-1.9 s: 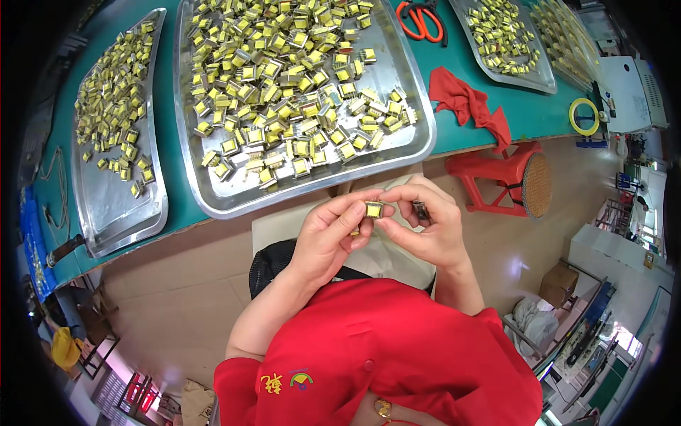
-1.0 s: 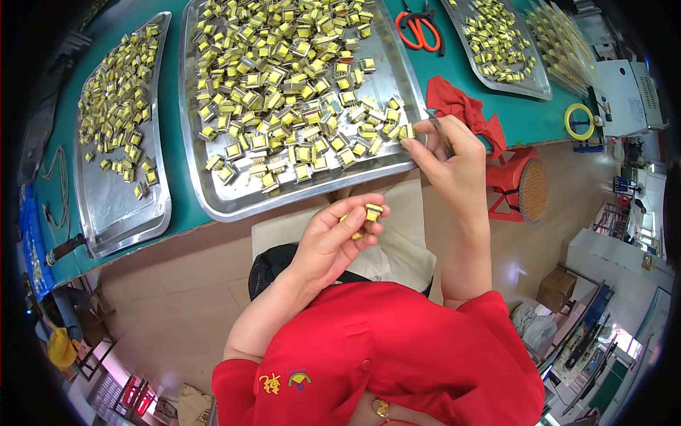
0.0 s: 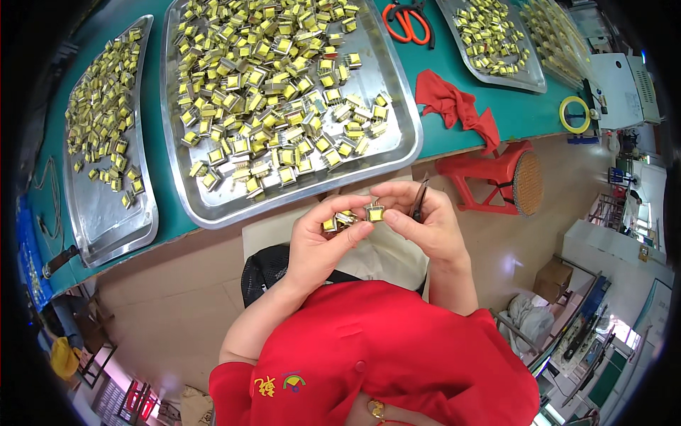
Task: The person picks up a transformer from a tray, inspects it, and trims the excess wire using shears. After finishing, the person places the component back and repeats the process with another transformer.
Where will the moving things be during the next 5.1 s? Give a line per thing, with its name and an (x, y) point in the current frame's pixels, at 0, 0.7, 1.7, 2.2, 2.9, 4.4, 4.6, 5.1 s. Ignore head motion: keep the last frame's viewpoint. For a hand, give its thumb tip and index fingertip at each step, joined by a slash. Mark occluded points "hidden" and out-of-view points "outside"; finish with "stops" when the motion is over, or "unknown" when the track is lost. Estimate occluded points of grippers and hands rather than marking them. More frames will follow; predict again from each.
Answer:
small dark metal shears: (419, 199) (420, 205) (414, 210) (418, 208) (404, 169) (403, 121) (407, 122) (409, 140)
small yellow transformer: (329, 225) (331, 222) (333, 222) (334, 224) (298, 197) hidden hidden hidden
small yellow transformer: (345, 218) (345, 216) (346, 215) (348, 218) (315, 187) hidden hidden hidden
small yellow transformer: (375, 213) (374, 211) (365, 215) (370, 217) (339, 179) hidden hidden hidden
left hand: (367, 230)/(366, 200) (366, 227)/(365, 198) (355, 220)/(365, 201) (368, 230)/(366, 200) (340, 196)/(337, 162) (240, 175)/(239, 152) (255, 177)/(263, 157) (285, 172)/(294, 150)
right hand: (388, 215)/(378, 191) (383, 224)/(381, 197) (376, 228)/(376, 203) (377, 225)/(382, 208) (354, 194)/(356, 172) (398, 127)/(396, 105) (398, 130)/(402, 109) (389, 138)/(390, 118)

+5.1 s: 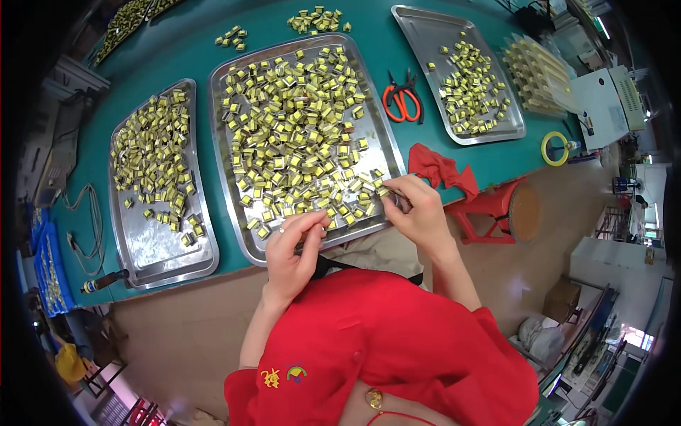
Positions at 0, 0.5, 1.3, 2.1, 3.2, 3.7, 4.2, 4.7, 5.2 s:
small dark metal shears: (402, 200) (392, 204) (391, 210) (388, 213) (393, 202) (376, 196) (358, 223) (365, 227) (401, 197)
small yellow transformer: (383, 192) (360, 217) (349, 219) (345, 220) (343, 225) (334, 218) stops
left hand: (316, 228)/(322, 213) (347, 230)/(351, 204) (337, 233)/(338, 208) (334, 226)/(344, 205) (341, 237)/(344, 211) (323, 223)/(331, 200) (325, 225)/(333, 201) (327, 226)/(333, 202) (331, 231)/(335, 204)
right hand: (388, 199)/(388, 185) (364, 221)/(361, 203) (358, 230)/(355, 205) (352, 231)/(351, 207) (358, 222)/(353, 209) (378, 202)/(369, 200) (340, 232)/(363, 217) (343, 232)/(360, 223) (378, 196)/(383, 193)

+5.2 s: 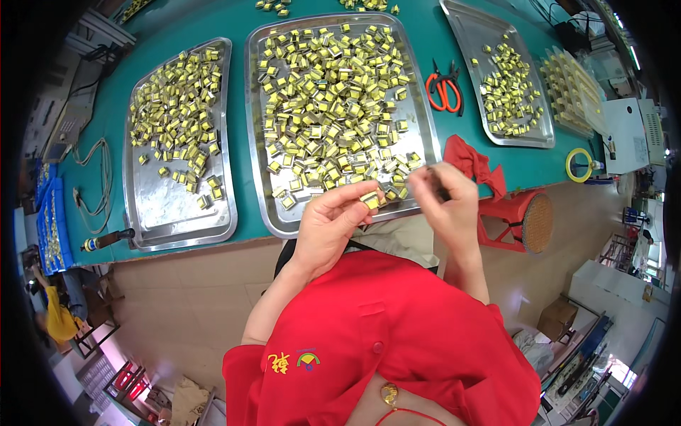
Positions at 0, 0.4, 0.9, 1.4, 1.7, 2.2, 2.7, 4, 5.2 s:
small dark metal shears: (437, 185) (434, 167) (430, 163) (444, 174) (428, 196) (425, 197) (423, 204) (420, 174) (398, 193)
small yellow transformer: (370, 200) (367, 198) (369, 200) (357, 206) (350, 210) (345, 213) hidden (336, 213) (332, 213)
small yellow transformer: (414, 164) (414, 164) (413, 163) (415, 167) (387, 199) (384, 201) (383, 199) (367, 196) (364, 199)
left hand: (364, 209)/(370, 182) (368, 211)/(370, 181) (369, 210)/(372, 184) (361, 199)/(369, 177) (380, 211)/(382, 184) (378, 214)/(378, 187) (372, 204)/(383, 185) stops
right hand: (415, 181)/(420, 179) (423, 175)/(430, 159) (424, 169)/(430, 156) (419, 179)/(429, 166) (395, 214)/(396, 190) (393, 214)/(392, 189) (386, 215)/(388, 186) (422, 179)/(423, 162) (404, 200)/(401, 186)

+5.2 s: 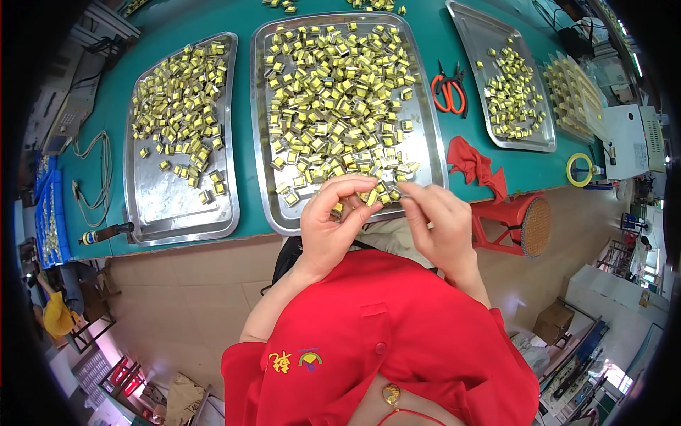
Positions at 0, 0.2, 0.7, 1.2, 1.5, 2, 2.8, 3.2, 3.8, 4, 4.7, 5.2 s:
small dark metal shears: (402, 193) (450, 179) (423, 169) (451, 193) (438, 226) (416, 242) (424, 241) (420, 247) (447, 226) (438, 206) (452, 202) (442, 208)
small yellow transformer: (336, 211) (336, 209) (339, 219) (335, 232) (336, 246) (350, 256) (358, 254) stops
small yellow transformer: (370, 197) (367, 196) (368, 201) (364, 222) (362, 237) (356, 249) (365, 247) stops
small yellow transformer: (412, 167) (412, 167) (415, 170) (422, 190) (413, 218) (384, 245) (392, 243) (387, 245) (383, 244) (381, 245) (381, 238) (370, 240)
left hand: (374, 207)/(370, 186) (374, 208)/(369, 187) (374, 212)/(374, 189) (377, 229)/(360, 217) (372, 245)/(358, 230) (377, 256)/(374, 234) (382, 252)/(384, 232) (377, 247)/(387, 233) (384, 252)/(386, 230) (381, 254)/(385, 233) (381, 247)/(386, 227) (370, 241)/(383, 236)
right hand: (408, 200)/(405, 186) (437, 176)/(440, 160) (421, 176)/(421, 159) (420, 198)/(423, 180) (412, 225)/(414, 204) (389, 251)/(387, 229) (397, 251)/(397, 229) (389, 254)/(395, 233) (419, 223)/(424, 208) (416, 206)/(425, 189) (422, 197)/(430, 182) (425, 206)/(428, 186)

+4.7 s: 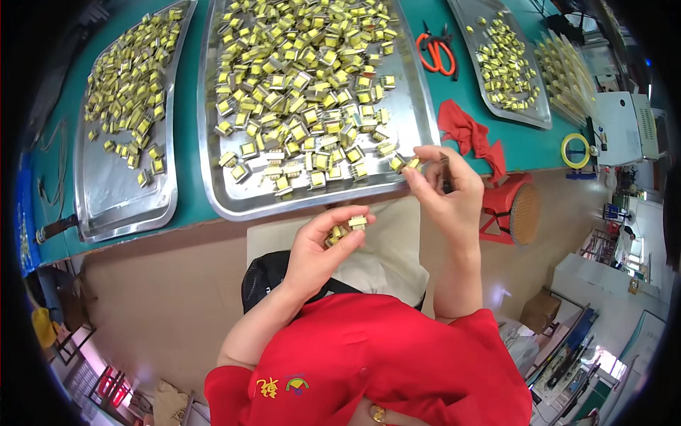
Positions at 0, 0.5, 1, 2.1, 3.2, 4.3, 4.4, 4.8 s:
small dark metal shears: (446, 176) (435, 183) (420, 218) (406, 240) (410, 229) hidden hidden (441, 176)
small yellow transformer: (358, 223) (343, 225) hidden hidden hidden hidden hidden hidden
small yellow transformer: hidden (414, 175) (389, 226) (370, 232) (370, 230) hidden hidden hidden
left hand: (359, 234)/(364, 208) (344, 227)/(360, 220) (367, 245)/(366, 213) (360, 235)/(369, 216) (362, 239)/(371, 220) (96, 183)/(97, 157) (99, 185)/(93, 159) (347, 240)/(361, 230)
right hand: (408, 171)/(418, 151) (413, 182)/(416, 156) (381, 242)/(391, 210) (369, 246)/(372, 216) (371, 245)/(381, 220) (399, 235)/(400, 218) (409, 231)/(411, 217) (420, 173)/(428, 154)

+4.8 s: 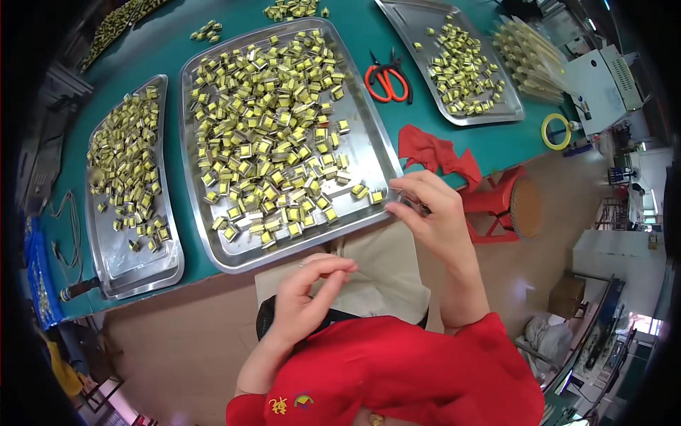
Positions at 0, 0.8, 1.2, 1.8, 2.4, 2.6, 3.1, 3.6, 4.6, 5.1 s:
small dark metal shears: (413, 202) (410, 255) (406, 256) (398, 267) (400, 259) (412, 250) (401, 206) (406, 248) (408, 254) (430, 141)
small yellow transformer: (376, 197) (367, 258) (367, 261) (368, 265) (359, 262) (359, 263) (342, 281) (337, 281) (339, 279) (362, 261)
small yellow transformer: (360, 191) (360, 191) (360, 191) (360, 191) (360, 191) (360, 191) (365, 194) (370, 262) (365, 259) hidden
left hand: (336, 278)/(347, 267) (357, 261)/(365, 244) (355, 265)/(363, 251) (356, 263)/(363, 247) (362, 273)/(359, 246) (363, 273)/(359, 245) (363, 276)/(370, 258) (366, 277)/(366, 250) (365, 269)/(364, 245) (354, 270)/(360, 253)
right hand: (394, 204)/(397, 184) (377, 267)/(373, 243) (375, 273)/(373, 248) (367, 278)/(366, 251) (372, 270)/(370, 249) (385, 257)/(384, 237) (381, 202)/(378, 183) (380, 263)/(373, 245) (379, 269)/(376, 247) (430, 159)/(432, 141)

